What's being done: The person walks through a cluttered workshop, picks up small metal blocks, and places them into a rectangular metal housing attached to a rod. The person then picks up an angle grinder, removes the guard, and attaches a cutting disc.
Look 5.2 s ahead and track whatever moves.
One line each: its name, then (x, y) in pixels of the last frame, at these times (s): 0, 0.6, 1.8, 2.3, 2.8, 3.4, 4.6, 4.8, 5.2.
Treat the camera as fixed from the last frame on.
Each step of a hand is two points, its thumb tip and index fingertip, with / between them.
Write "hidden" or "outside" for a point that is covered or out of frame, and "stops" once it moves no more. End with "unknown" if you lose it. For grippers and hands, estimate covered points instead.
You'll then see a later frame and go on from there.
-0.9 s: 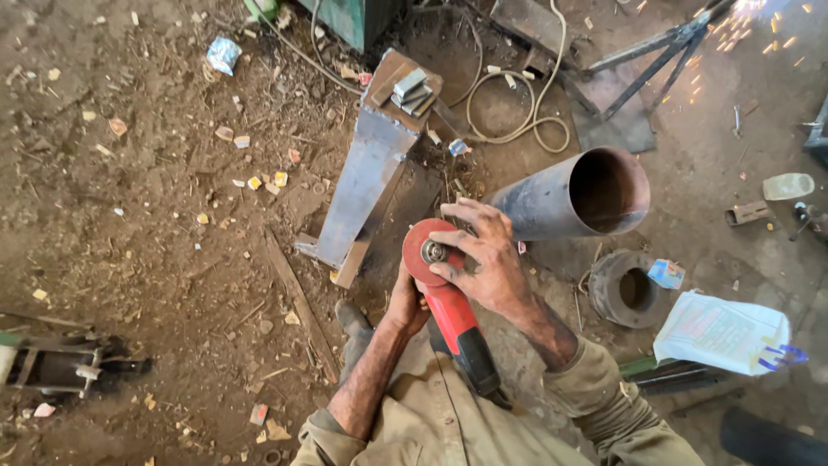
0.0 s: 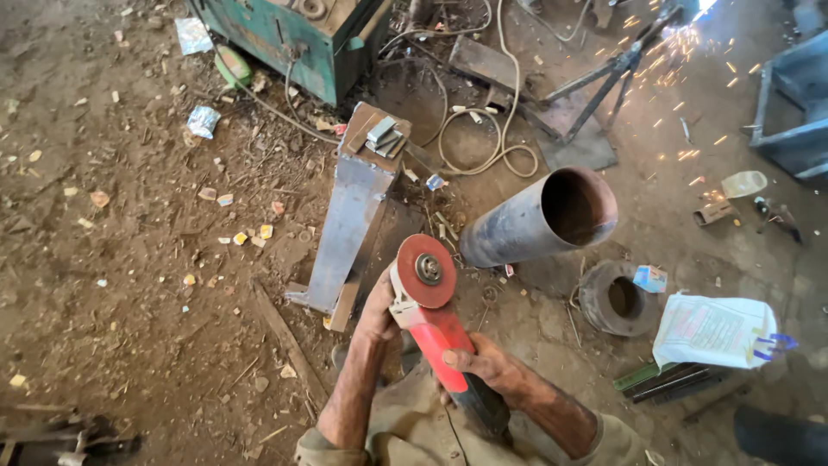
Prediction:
red and black angle grinder: (444, 349) (439, 368) (465, 392) (473, 394) (473, 400) (493, 402) (494, 363) stops
red and green grinder disc: (427, 271) (435, 286) (484, 301) (501, 310) (496, 315) (530, 317) (517, 293) (515, 285) (524, 284)
left hand: (402, 281)/(418, 259) (407, 285)/(427, 266) (451, 333)/(468, 293) (470, 339)/(480, 298) (473, 342)/(481, 300) (505, 356)/(509, 313) (483, 320)/(496, 286) (484, 316)/(494, 287) (488, 314)/(494, 286)
right hand: (452, 356)/(436, 366) (448, 357)/(460, 301) (493, 317)/(474, 272) (509, 343)/(498, 281) (500, 330)/(496, 290) (539, 316)/(508, 286) (519, 328)/(514, 278) (519, 305)/(517, 273) (528, 288)/(510, 257)

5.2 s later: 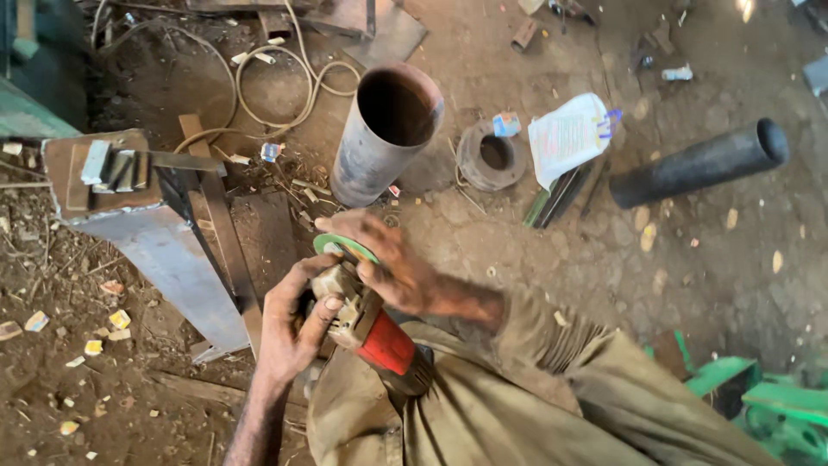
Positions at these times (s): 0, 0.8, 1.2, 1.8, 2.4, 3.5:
red and black angle grinder: (376, 334) (370, 330) (368, 329) (372, 329) (361, 322) (376, 328)
red and green grinder disc: (347, 251) (339, 240) stops
left hand: (340, 296)/(332, 262) (335, 288)/(330, 254) (335, 287)/(329, 255) (343, 288)/(337, 256) (325, 277)/(321, 245) (348, 284)/(338, 252)
right hand: (349, 258)/(319, 230) (335, 239)/(328, 233) (325, 228)/(337, 235) (345, 236)/(330, 232) (329, 243)/(315, 228) (338, 229)/(321, 245)

